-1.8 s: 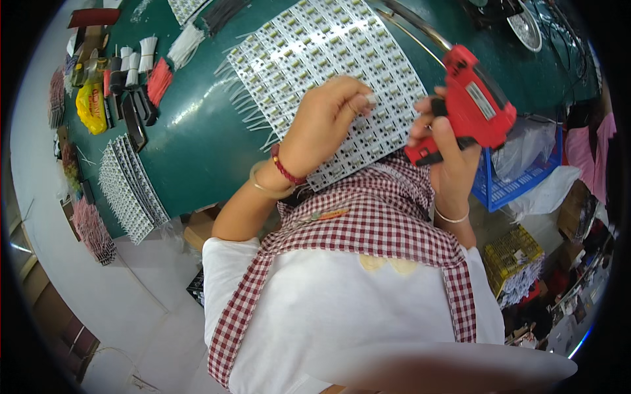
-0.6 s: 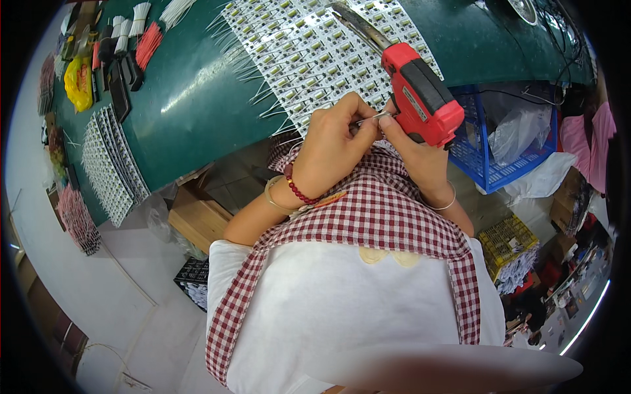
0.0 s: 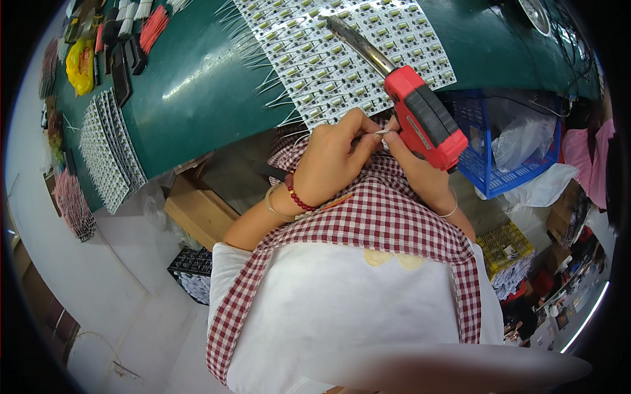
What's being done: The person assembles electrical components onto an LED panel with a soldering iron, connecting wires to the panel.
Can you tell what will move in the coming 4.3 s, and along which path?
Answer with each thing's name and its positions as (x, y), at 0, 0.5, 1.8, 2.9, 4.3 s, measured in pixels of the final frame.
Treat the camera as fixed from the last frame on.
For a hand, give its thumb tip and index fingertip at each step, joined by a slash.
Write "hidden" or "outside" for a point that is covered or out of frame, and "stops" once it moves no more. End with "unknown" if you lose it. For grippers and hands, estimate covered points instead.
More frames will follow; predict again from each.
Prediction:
red soldering gun: (414, 104) (425, 109) (443, 163) (456, 164) (447, 175)
small bunch of short white wires: (380, 132) (362, 124) hidden hidden hidden
left hand: (375, 136)/(369, 133) (353, 129)/(355, 120) (336, 117)/(348, 104) (336, 118)/(349, 104) (343, 119)/(352, 108)
right hand: (386, 135)/(391, 121) (388, 142)/(395, 113) (425, 185)/(427, 176) (435, 187)/(432, 182) (424, 196)/(426, 186)

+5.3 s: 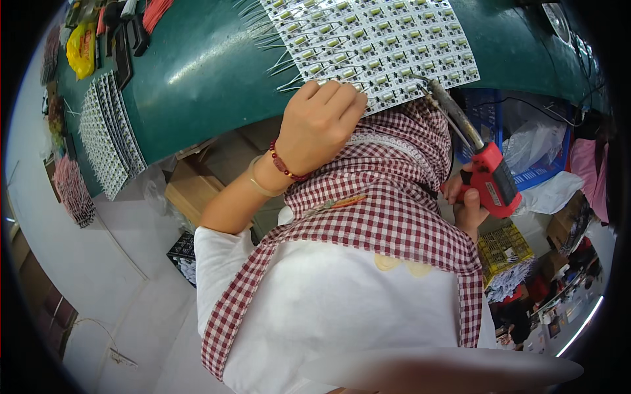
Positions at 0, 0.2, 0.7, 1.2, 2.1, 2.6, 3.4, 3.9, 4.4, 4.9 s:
red soldering gun: (487, 170) (490, 163) (487, 170) (524, 109) hidden hidden outside outside outside outside
left hand: (349, 109)/(362, 99) (329, 111)/(339, 97) (372, 98)/(380, 93) outside outside outside outside outside stops
right hand: (468, 191)/(463, 158) (479, 186)/(469, 155) (475, 193)/(466, 162) (517, 137)/(494, 102) unknown

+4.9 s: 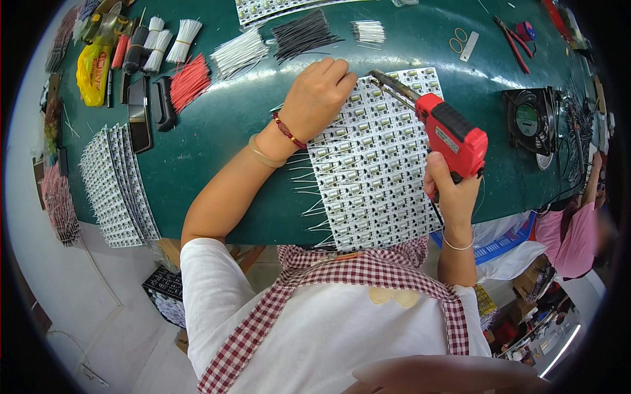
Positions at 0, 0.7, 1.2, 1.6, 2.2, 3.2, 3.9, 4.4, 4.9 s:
red soldering gun: (444, 126) (445, 129) (440, 130) (444, 130) (459, 135) (447, 141) (442, 142) (446, 144) (456, 146)
left hand: (340, 86)/(353, 79) (345, 95)/(355, 89) (345, 96)/(355, 89) (345, 96)/(355, 89) (344, 96)/(356, 88) (346, 95)/(358, 89) stops
right hand: (429, 153)/(431, 157) (430, 155)/(433, 156) (424, 156)/(428, 155) (428, 156)/(430, 157) (444, 159)/(442, 148) (431, 166)/(433, 166) (424, 171)/(427, 167) (425, 172)/(429, 171) (442, 171)/(440, 158)

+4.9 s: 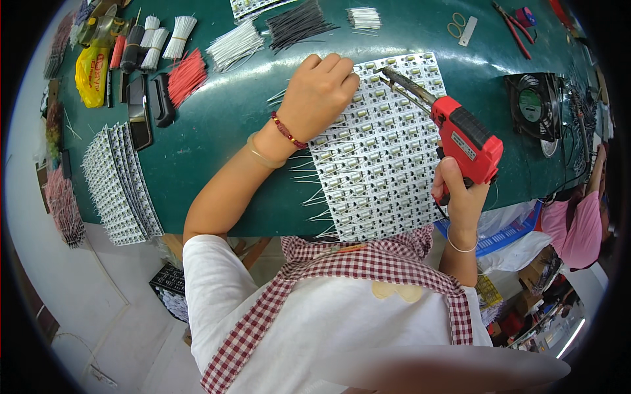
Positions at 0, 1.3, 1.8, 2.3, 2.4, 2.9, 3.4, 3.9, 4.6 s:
red soldering gun: (458, 131) (444, 132) (460, 138) (452, 145) (449, 146) (452, 146) (448, 146) (451, 147) (456, 148)
left hand: (343, 86)/(353, 81) (344, 94)/(357, 88) (348, 96)/(358, 91) (348, 92)/(356, 90) (349, 94)/(357, 92) (345, 93)/(357, 90) (349, 94)/(359, 91) (346, 96)/(358, 92) (349, 100)/(360, 94)
right hand: (445, 157)/(443, 144) (429, 161)/(432, 160) (438, 167)/(445, 162) (435, 172)/(437, 167) (437, 172)/(434, 162) (435, 173)/(436, 169) (429, 174)/(434, 172) (430, 175)/(435, 172) (435, 176)/(442, 167)

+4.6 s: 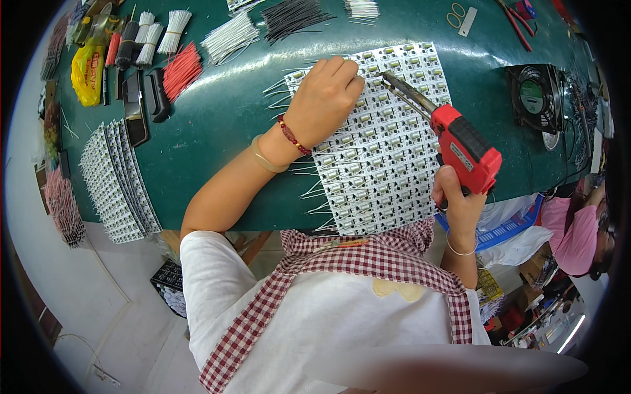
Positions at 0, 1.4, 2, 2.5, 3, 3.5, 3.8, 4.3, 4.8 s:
red soldering gun: (457, 139) (447, 140) (455, 148) (452, 153) (446, 155) (451, 156) (446, 155) (457, 159) (453, 161)
left hand: (348, 90)/(359, 84) (349, 101)/(361, 95) (350, 99)/(359, 95) (350, 102)/(362, 97) (350, 101)/(362, 98) (353, 101)/(362, 98) (354, 101)/(362, 97) (352, 100)/(359, 97) (357, 112)/(364, 110)
right hand: (437, 168)/(443, 158) (430, 169)/(434, 167) (439, 175)/(439, 167) (433, 182)/(437, 177) (428, 182)/(432, 178) (435, 182)/(435, 173) (426, 184)/(433, 179) (442, 182)/(440, 170) (439, 186)/(438, 189)

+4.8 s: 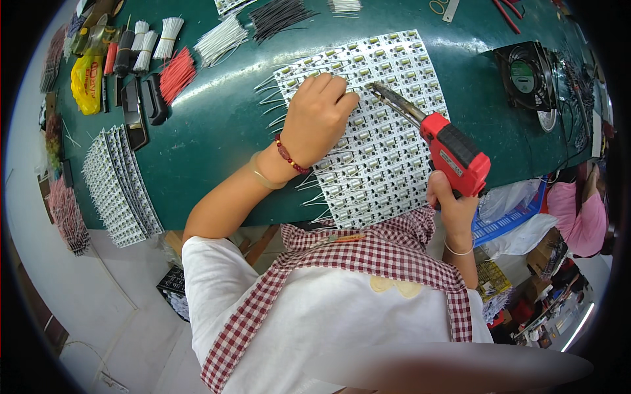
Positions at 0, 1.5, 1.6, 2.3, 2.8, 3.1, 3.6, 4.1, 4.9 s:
red soldering gun: (447, 145) (446, 158) (447, 158) (443, 159) (460, 162) (457, 165) (445, 167) (447, 167) (443, 160)
right hand: (434, 170)/(433, 174) (425, 185)/(435, 175) (425, 185)/(435, 176) (428, 183)/(433, 178) (443, 185)/(443, 165) (440, 189)/(438, 170) (426, 192)/(432, 184) (424, 193)/(431, 185) (428, 186)/(429, 187)

